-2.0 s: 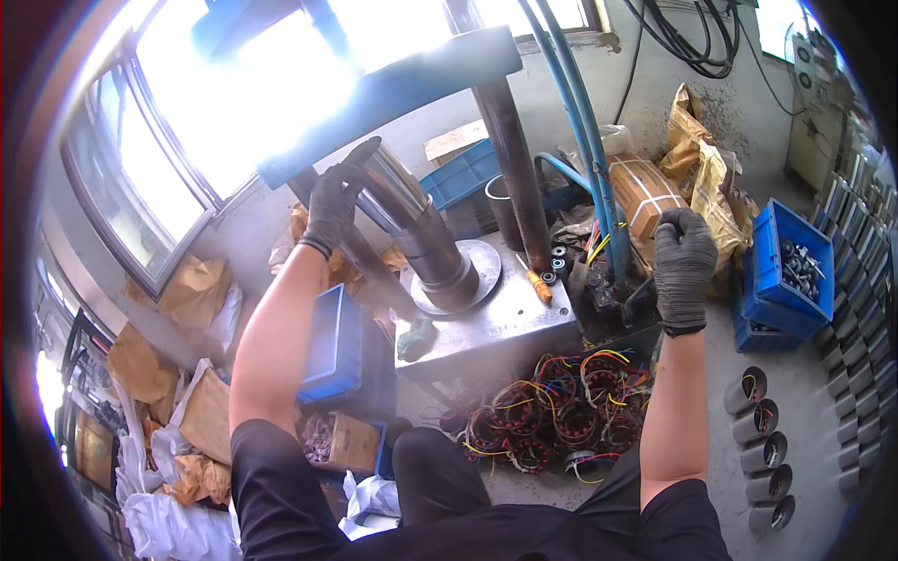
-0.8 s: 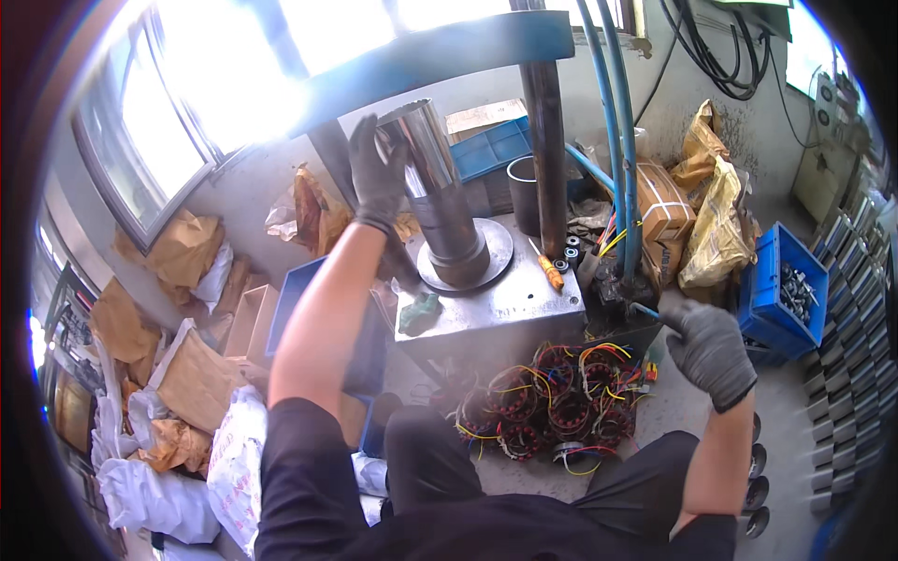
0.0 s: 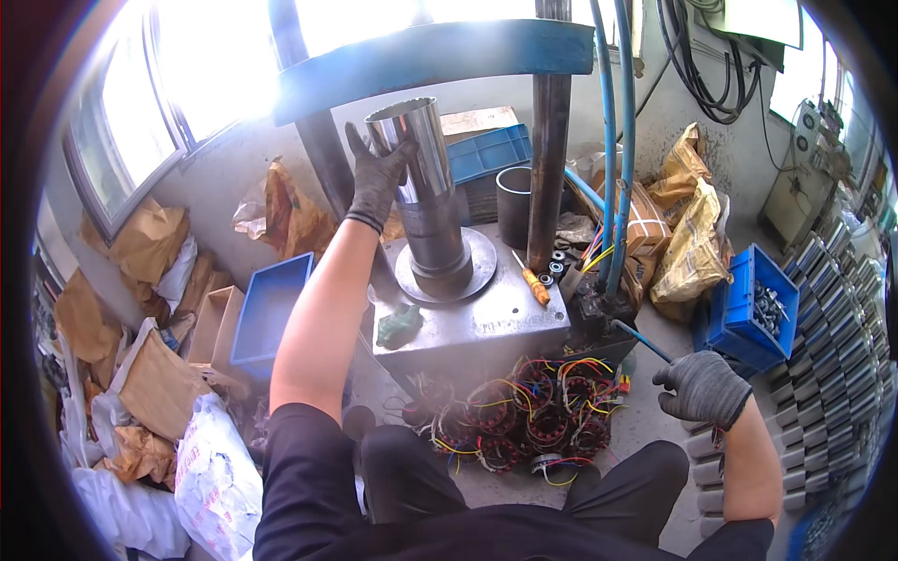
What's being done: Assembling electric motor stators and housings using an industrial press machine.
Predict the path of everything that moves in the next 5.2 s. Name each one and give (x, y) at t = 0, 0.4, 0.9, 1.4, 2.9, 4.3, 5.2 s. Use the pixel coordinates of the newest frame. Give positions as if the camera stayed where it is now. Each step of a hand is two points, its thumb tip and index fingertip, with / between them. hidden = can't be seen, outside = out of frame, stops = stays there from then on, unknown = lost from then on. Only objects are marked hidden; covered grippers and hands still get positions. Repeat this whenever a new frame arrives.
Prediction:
shiny steel motor housing: (413, 150) (410, 150) (412, 149) (411, 146) (411, 153) (429, 177) (429, 177)
press control lever with ball knob: (652, 346) (652, 344) (652, 344) (644, 367) (642, 366) (645, 360) (644, 369)
left hand: (420, 147)/(356, 133) (421, 136)/(365, 118) (425, 137)/(382, 120) (430, 174)/(382, 140) (406, 164)/(397, 155) (464, 261)/(423, 239) (469, 295)/(440, 262)
right hand: (668, 398)/(666, 384) (663, 398)/(663, 382) (664, 398)/(662, 382) (657, 438)/(653, 426) (653, 431)/(654, 420) (666, 421)/(662, 408) (662, 436)/(671, 434)

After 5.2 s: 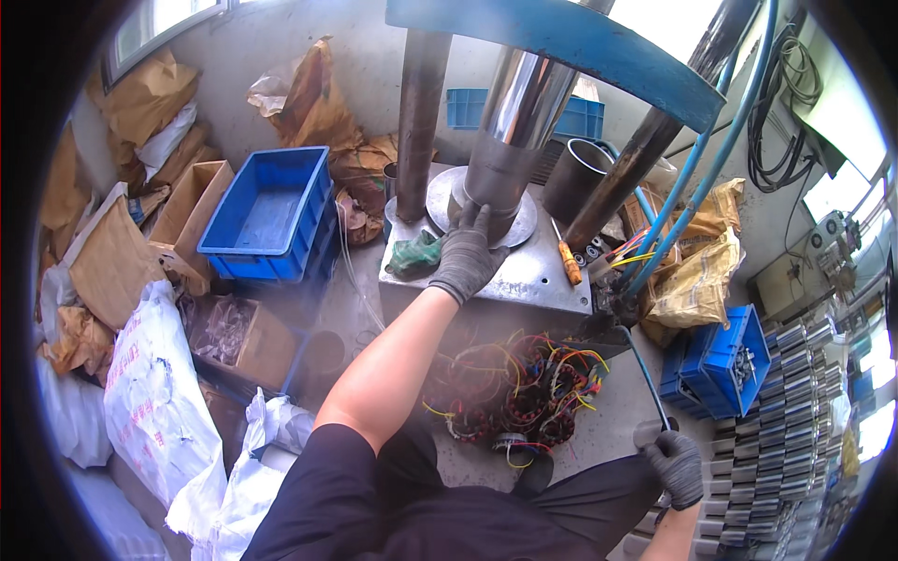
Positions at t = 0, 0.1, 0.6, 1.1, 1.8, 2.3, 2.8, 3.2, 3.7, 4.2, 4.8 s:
right hand: (650, 448)/(657, 449) (652, 448)/(658, 450) (655, 445)/(662, 449) (657, 446)/(663, 448) (672, 439)/(665, 430) (675, 441)/(667, 433) (676, 434)/(668, 425) (675, 436)/(667, 427) (682, 429)/(670, 417) (677, 438)/(667, 430) (686, 426)/(674, 412)

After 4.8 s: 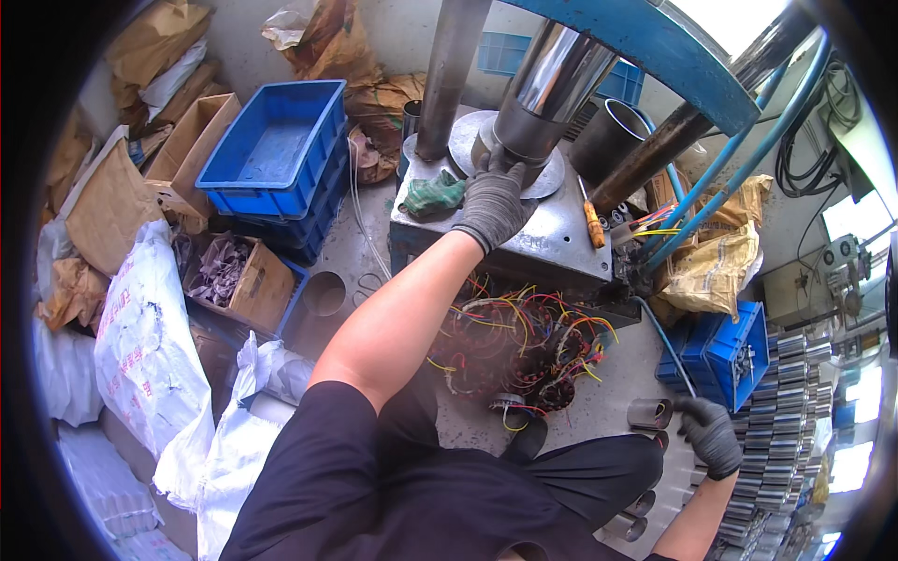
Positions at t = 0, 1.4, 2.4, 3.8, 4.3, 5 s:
press control lever with ball knob: (672, 353) (671, 354) (710, 286) (714, 290) (718, 290) (689, 346)
left hand: (531, 201)/(521, 160) (530, 201)/(519, 160) (528, 249)/(527, 211) (531, 251)/(521, 212) (544, 244)/(538, 210) (587, 331)/(611, 316)
right hand: (691, 414)/(682, 397) (681, 428)/(670, 421) (769, 221)/(772, 230) (767, 238)/(769, 244) (766, 240)/(768, 247) (714, 378)/(722, 365)

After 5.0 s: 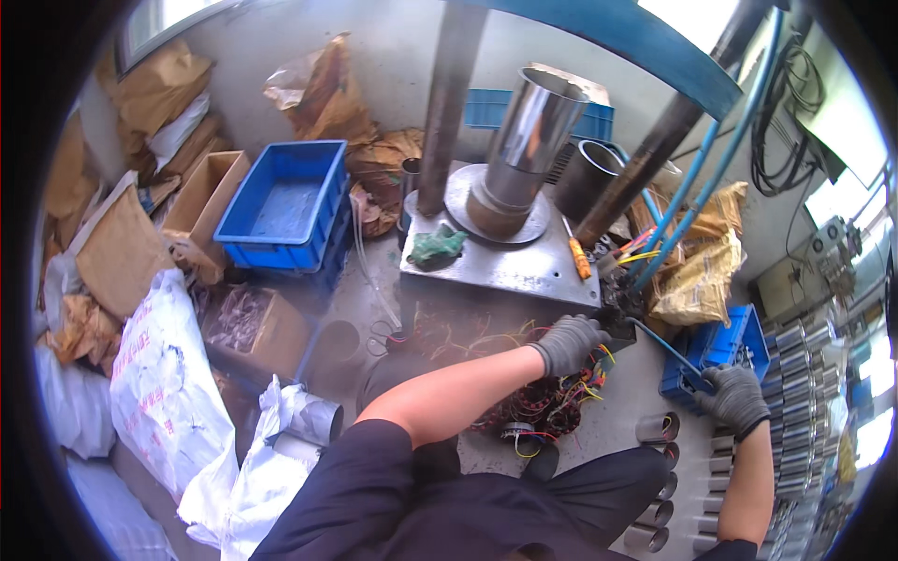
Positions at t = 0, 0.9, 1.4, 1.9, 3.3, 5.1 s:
shiny steel motor housing: (537, 123) (530, 152) (569, 308) (582, 330) (596, 336) (610, 501)
dull steel pressing sleeve: (511, 184) (453, 181) (551, 251) (566, 272) (521, 241) (518, 267)
left hand: (581, 354)/(602, 338) (499, 198)/(517, 195) (547, 231)/(535, 219) (551, 233)/(533, 226) (536, 214)/(517, 204) (521, 202)/(505, 199)
right hand: (702, 377)/(709, 364) (576, 174)/(564, 170) (596, 341)/(581, 320) (555, 348)/(550, 335) (578, 327)/(566, 324) (600, 481)/(596, 484)

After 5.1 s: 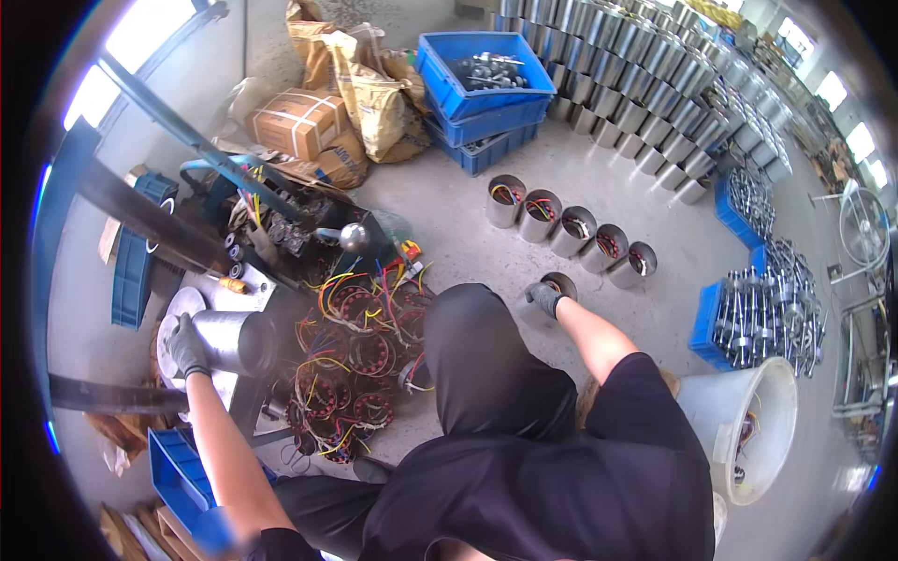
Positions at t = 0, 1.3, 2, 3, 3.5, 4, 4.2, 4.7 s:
shiny steel motor housing: (547, 299) (626, 304) (636, 286) hidden hidden hidden hidden hidden
dull steel pressing sleeve: (232, 344) (190, 369) (204, 366) (243, 316) (167, 300) (155, 300) (158, 297) (143, 323)
left hand: (183, 316)/(184, 324) (161, 328)/(167, 327) (174, 354)/(169, 336) (214, 349)/(231, 335) (178, 343)/(157, 333) (169, 344)/(177, 337) (170, 359)/(178, 351) (155, 402)/(163, 392)
right hand: (523, 293)/(527, 295) (642, 311)/(641, 309) (558, 284)/(555, 280) (220, 342)/(220, 334) (154, 383)/(154, 365) (133, 346)/(136, 340) (129, 341)/(128, 329) (129, 329)/(102, 330)

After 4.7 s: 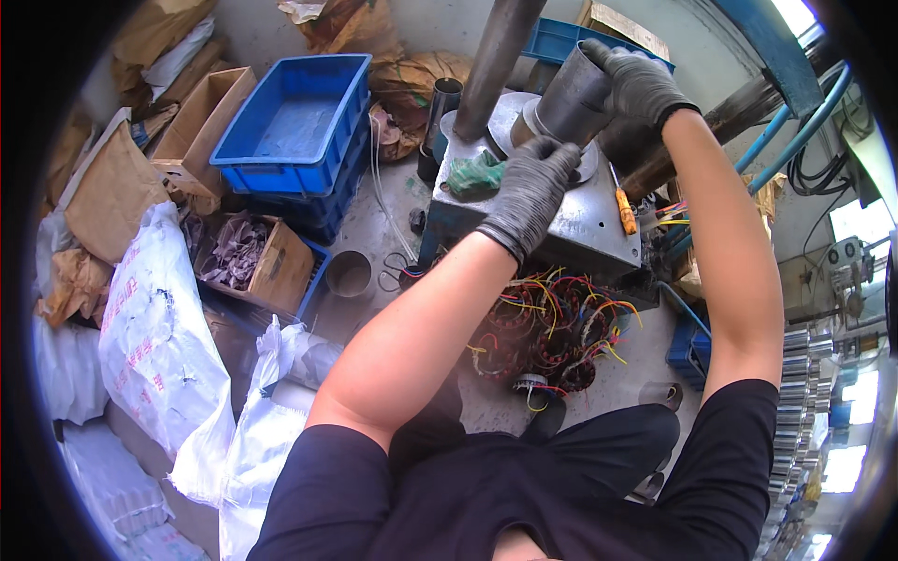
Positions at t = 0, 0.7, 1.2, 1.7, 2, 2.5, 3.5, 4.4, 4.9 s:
wound stator with colored leads: hidden hidden hidden (512, 308) (524, 307) (636, 270) (649, 279) (617, 257) (596, 222)
left hand: (574, 147)/(575, 156) (547, 137)/(550, 140) (535, 125)/(542, 130) (568, 144)/(572, 149) (573, 149)/(575, 151) (623, 280)/(617, 217) (638, 246)/(642, 246) (589, 219)/(594, 248) (577, 233)/(576, 190)
right hand: (604, 93)/(595, 44) (581, 86)/(585, 49) (520, 270)/(519, 254) (508, 291)/(502, 276) (522, 307)/(521, 292) (643, 285)/(653, 262) (691, 309)/(682, 267) (636, 269)/(660, 238) (609, 234)/(623, 210)

